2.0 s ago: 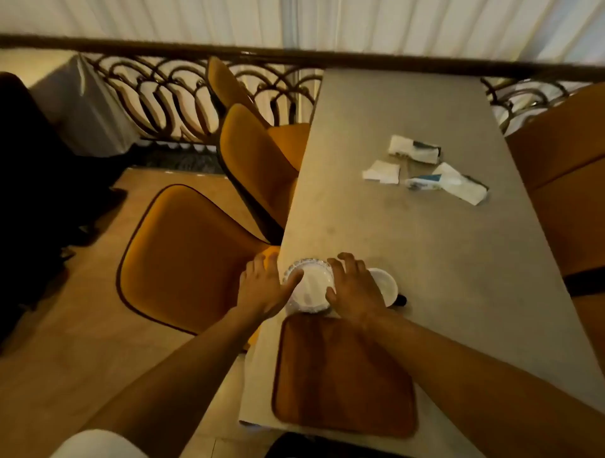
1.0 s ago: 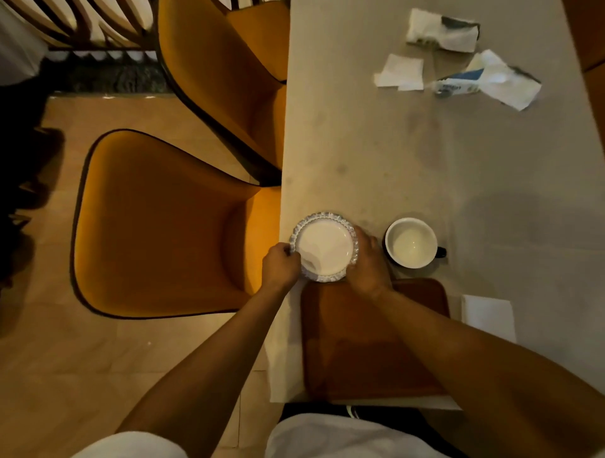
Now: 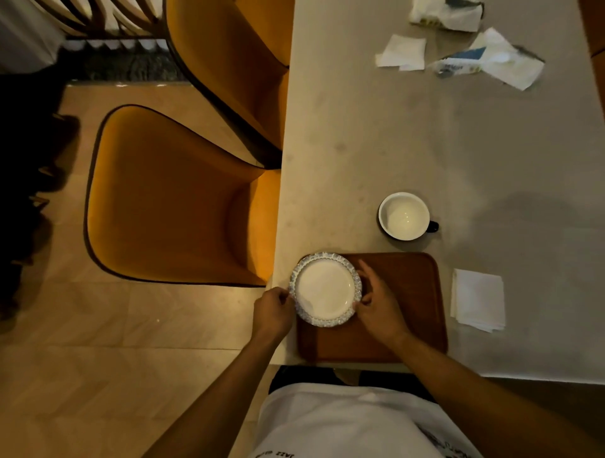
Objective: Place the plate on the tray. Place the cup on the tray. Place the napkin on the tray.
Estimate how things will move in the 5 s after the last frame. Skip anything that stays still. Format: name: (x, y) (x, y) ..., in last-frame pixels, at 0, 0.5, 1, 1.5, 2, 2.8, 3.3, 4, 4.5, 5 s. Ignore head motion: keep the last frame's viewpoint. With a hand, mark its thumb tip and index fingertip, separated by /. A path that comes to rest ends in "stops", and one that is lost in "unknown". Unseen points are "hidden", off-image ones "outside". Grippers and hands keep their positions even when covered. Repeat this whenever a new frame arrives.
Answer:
black cup with white interior: (404, 216) (404, 216) (404, 216) (404, 216) (408, 227) (414, 276) (415, 269) stops
left hand: (289, 295)/(293, 302) (292, 292)/(294, 299) (298, 284)/(285, 280) (384, 213)/(372, 212) (389, 227)/(389, 217) (391, 281)/(389, 271) (394, 275)/(393, 262) (396, 276)/(393, 262) (475, 299)/(471, 294) (488, 313)/(472, 289)
right hand: (353, 304)/(361, 262) (355, 301)/(362, 259) (367, 283)/(373, 258) (428, 225)/(435, 208) (434, 235)/(433, 211) (440, 277)/(433, 253) (439, 272)/(432, 249) (441, 273)/(434, 250) (510, 290)/(511, 281) (503, 302)/(498, 300)

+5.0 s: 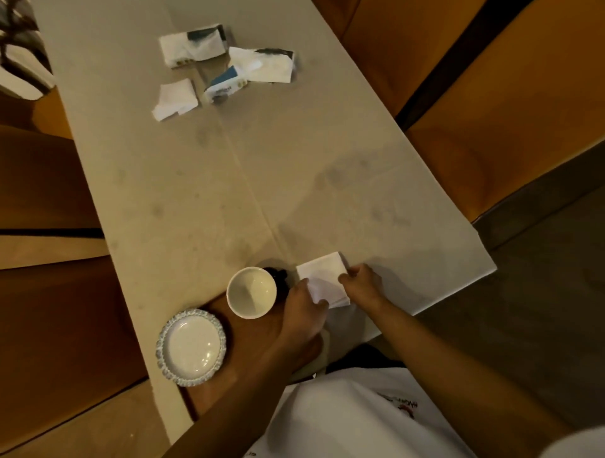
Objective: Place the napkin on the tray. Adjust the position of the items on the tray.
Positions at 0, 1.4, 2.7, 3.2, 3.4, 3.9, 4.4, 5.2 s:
white plate with patterned rim: (191, 347) (191, 347) (191, 347) (188, 350) (190, 349) (189, 352) (195, 371) (200, 392)
folded white square napkin: (324, 280) (279, 338) (269, 341) (274, 341) stops
left hand: (323, 298)/(309, 281) (260, 357)/(256, 341) (256, 355)/(256, 344) (162, 373)/(157, 366) (162, 368)/(157, 359) (163, 374)/(157, 362) (167, 396)/(162, 381) (173, 417)/(169, 399)
right hand: (341, 277)/(344, 273) (298, 330)/(292, 321) (279, 340)/(273, 331) (216, 341)/(214, 314) (217, 335)/(213, 314) (223, 338)/(212, 321) (227, 356)/(220, 341) (232, 373)/(226, 359)

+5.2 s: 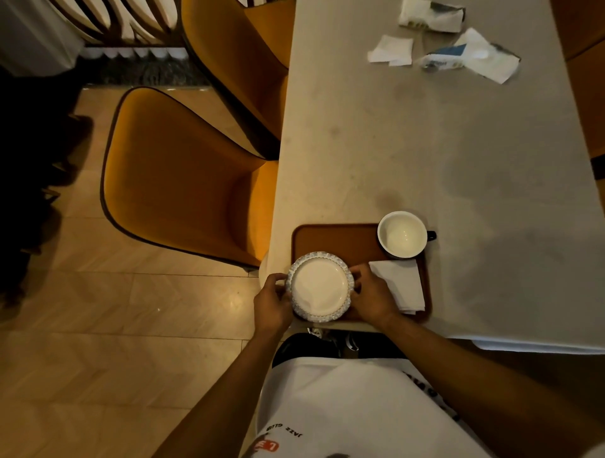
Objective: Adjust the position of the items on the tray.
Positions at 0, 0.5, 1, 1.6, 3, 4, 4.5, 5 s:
black cup with white interior: (403, 234) (403, 234) (403, 234) (400, 234) (358, 236) stops
left hand: (286, 293)/(288, 278) (290, 296)/(289, 282) (291, 295)/(288, 283) (367, 234)/(364, 230) (341, 242)/(338, 227) (384, 289)/(382, 267) (404, 303)/(393, 283) (411, 317)/(398, 279)
right hand: (348, 289)/(348, 275) (348, 292)/(350, 277) (350, 293)/(349, 278) (428, 237)/(433, 221) (383, 240)/(373, 223) (415, 292)/(418, 274) (416, 289)/(404, 258) (410, 294)/(409, 256)

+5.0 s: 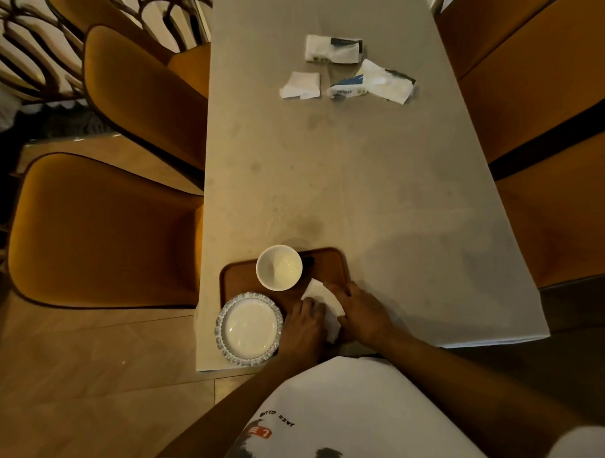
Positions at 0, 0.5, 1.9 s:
left hand: (336, 341)/(323, 305) (331, 339)/(321, 302) (283, 335)/(262, 311)
right hand: (334, 318)/(330, 281) (336, 318)/(338, 285) (314, 327)/(319, 295)

